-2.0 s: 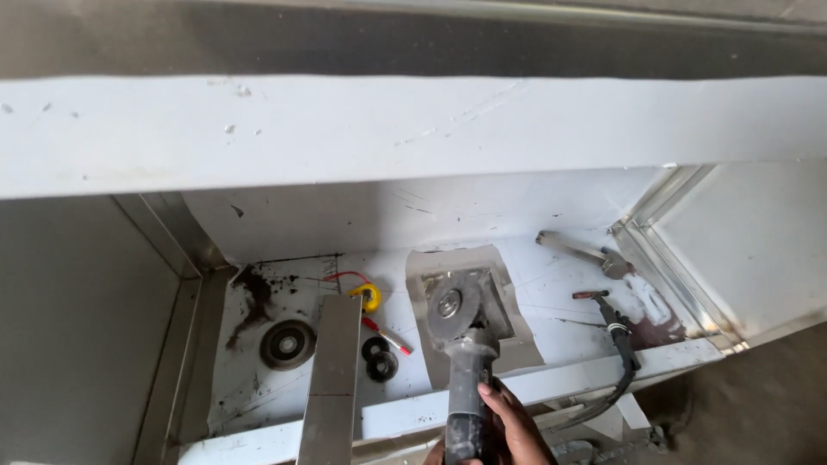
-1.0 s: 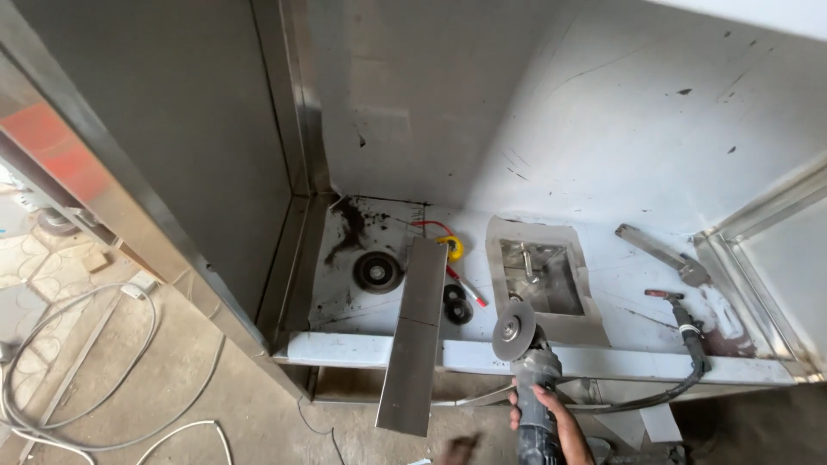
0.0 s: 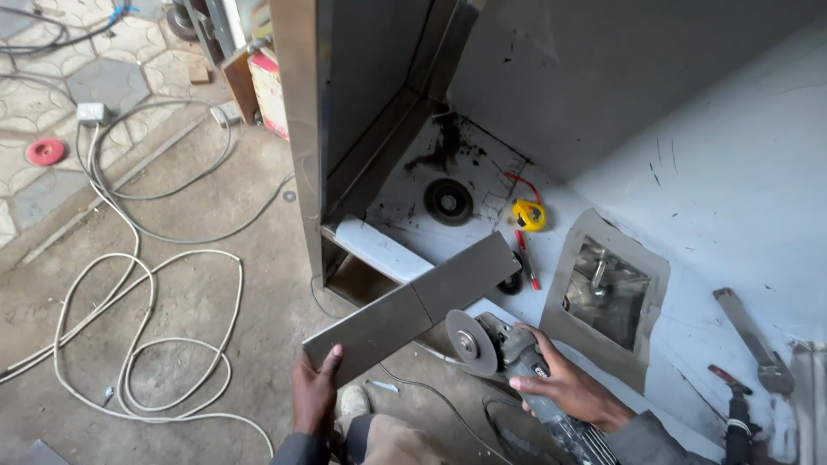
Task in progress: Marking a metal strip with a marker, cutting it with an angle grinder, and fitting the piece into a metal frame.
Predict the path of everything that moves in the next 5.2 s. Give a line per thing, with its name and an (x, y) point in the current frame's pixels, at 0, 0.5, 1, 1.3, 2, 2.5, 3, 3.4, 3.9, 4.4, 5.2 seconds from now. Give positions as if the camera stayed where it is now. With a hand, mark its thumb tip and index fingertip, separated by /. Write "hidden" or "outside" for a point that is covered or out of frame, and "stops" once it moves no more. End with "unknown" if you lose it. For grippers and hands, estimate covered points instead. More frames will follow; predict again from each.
angle grinder: (530, 375) (517, 383) (511, 376) (509, 375) (509, 376) (512, 379) (511, 375) (510, 375) (510, 376) (506, 371) (503, 366)
left hand: (339, 345)/(333, 338) (339, 339)/(334, 336) (339, 338)/(335, 328) (337, 338)/(333, 328) (336, 334)/(331, 325) stops
right hand: (512, 374)/(515, 319) (496, 379)/(504, 324) (492, 373)/(500, 316) (489, 375)/(498, 319) (490, 377)/(499, 321) (491, 378)/(500, 320) (490, 374)/(498, 314) (489, 375)/(497, 316) (490, 375)/(501, 318) (486, 369)/(503, 310) (484, 364)/(501, 307)

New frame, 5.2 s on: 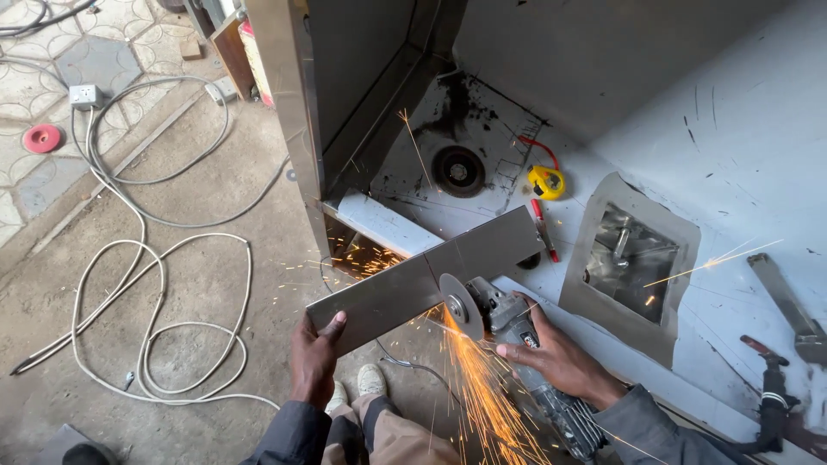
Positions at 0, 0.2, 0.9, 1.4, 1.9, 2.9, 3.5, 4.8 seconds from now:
angle grinder: (523, 346) (522, 341) (526, 356) (519, 360) (521, 349) (517, 336) (511, 326) (502, 304)
right hand: (503, 344)/(520, 283) (501, 338)/(516, 278) (504, 354)/(526, 295) (497, 357)/(517, 302) (499, 347)/(522, 289) (491, 339)/(507, 276) (488, 328)/(510, 274) (480, 307)/(514, 257)

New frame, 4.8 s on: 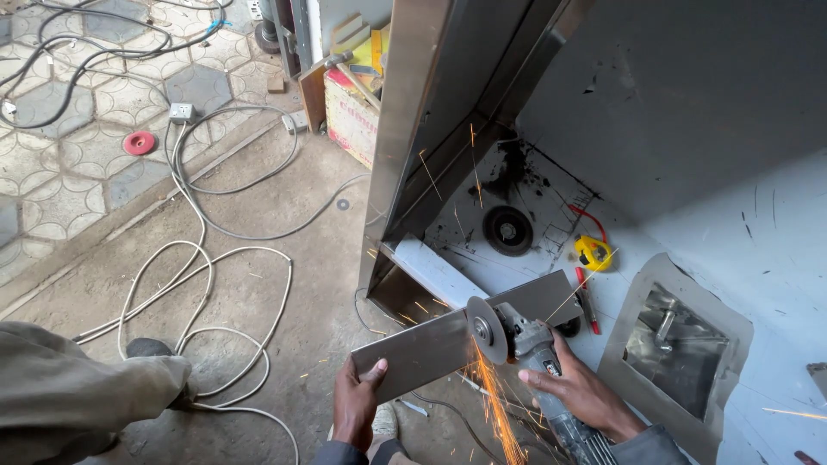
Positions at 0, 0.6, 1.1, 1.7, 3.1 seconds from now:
right hand: (523, 369)/(559, 324) (518, 355)/(550, 310) (526, 380)/(557, 335) (521, 375)/(545, 325) (515, 365)/(539, 319)

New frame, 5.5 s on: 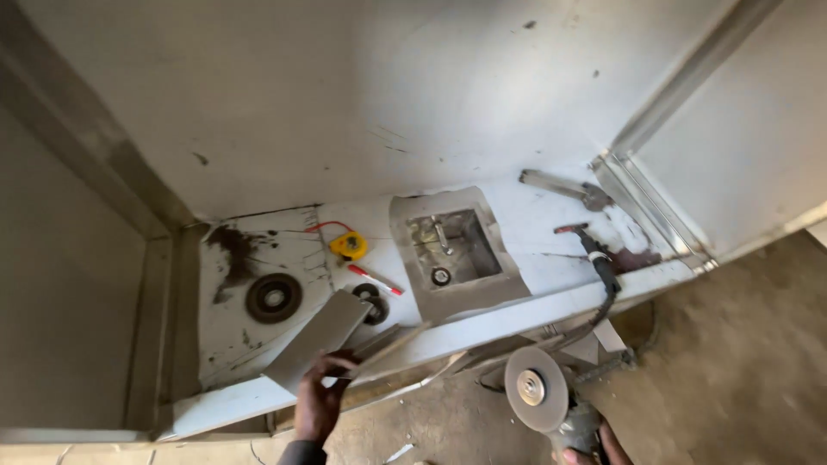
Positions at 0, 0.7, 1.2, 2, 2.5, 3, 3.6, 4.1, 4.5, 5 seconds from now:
angle grinder: (571, 422) (560, 434) outside outside (566, 421) (554, 415) (553, 409) (551, 400) (553, 388) (556, 406)
flat steel strip: (381, 353) (391, 353) (388, 323) (422, 342) (438, 338) (435, 340) (436, 338) (440, 336) (441, 332) (431, 343)
left hand: (355, 373)/(354, 371) (345, 340)/(332, 319) (368, 353)/(364, 330) (366, 345)/(395, 333) (401, 333)/(411, 335) (399, 329)/(415, 329) (391, 329)/(419, 323) (389, 333)/(418, 326) (390, 330)/(418, 325) (404, 333)/(413, 333)
right hand: (579, 453)/(592, 413) (556, 452)/(559, 414) outside outside/(601, 448) (552, 421)/(564, 370) (539, 415)/(555, 366) (539, 411)/(549, 362) (539, 404)/(551, 357) (542, 396)/(551, 350) (546, 407)/(559, 367)

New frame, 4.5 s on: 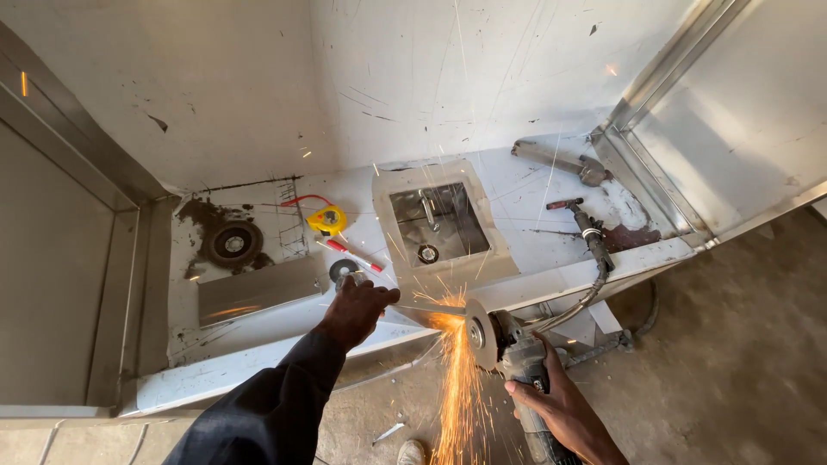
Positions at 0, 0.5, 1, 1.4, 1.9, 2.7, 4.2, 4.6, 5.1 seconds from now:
angle grinder: (526, 371) (529, 390) (515, 424) (504, 416) (499, 419) (498, 413) (500, 425) (498, 416) (513, 440)
flat steel strip: (416, 311) (406, 323) (414, 324) (415, 324) (416, 325) (418, 323) (399, 340) (395, 344) (373, 343)
left hand: (363, 309)/(392, 304) (377, 312)/(387, 312) (369, 302)/(395, 305) (376, 301)/(395, 304) (379, 303)/(392, 307) (378, 304)/(392, 309) (359, 334)/(378, 332) (348, 335)/(375, 335) (329, 332)/(378, 310)
right hand: (512, 379)/(528, 330) (517, 390)/(537, 348) (503, 425)/(525, 379) (493, 417)/(513, 371) (487, 421)/(508, 380) (486, 415)/(510, 373) (490, 432)/(507, 388) (489, 425)/(503, 378) (506, 454)/(510, 406)

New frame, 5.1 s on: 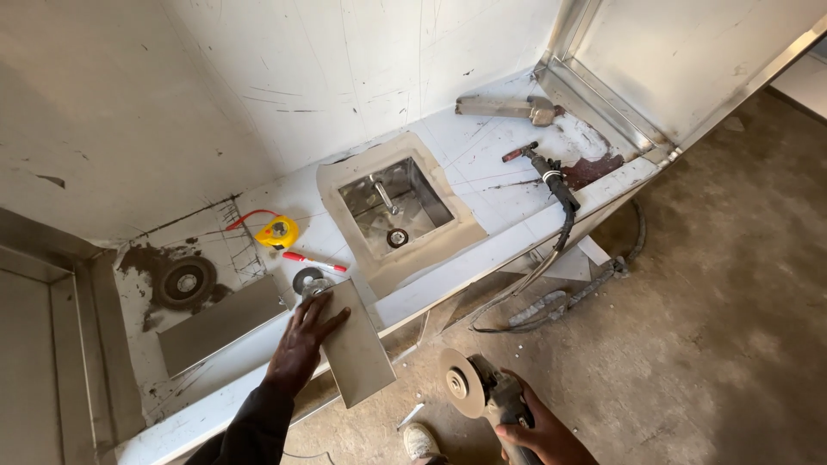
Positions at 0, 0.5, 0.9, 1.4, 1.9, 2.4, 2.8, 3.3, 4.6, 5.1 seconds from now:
angle grinder: (505, 406) (523, 410) (528, 409) (508, 397) (471, 390) (461, 389) (460, 389) (457, 388) (458, 379) (446, 383)
flat steel strip: (351, 344) (339, 336) (366, 312) (366, 331) stops
left hand: (304, 344)/(347, 310) (335, 316)/(252, 315) (362, 300)/(350, 291) (393, 329)/(414, 308) (391, 331)/(406, 326) (391, 322)/(403, 322) stops
right hand: (499, 423)/(498, 371) (518, 428)/(517, 379) (520, 431)/(521, 379) (498, 405)/(506, 366) (460, 394)/(470, 367) (448, 391)/(460, 371) (448, 391)/(460, 371) (445, 390)/(457, 371) (444, 379)/(460, 362) (436, 381)/(449, 364)

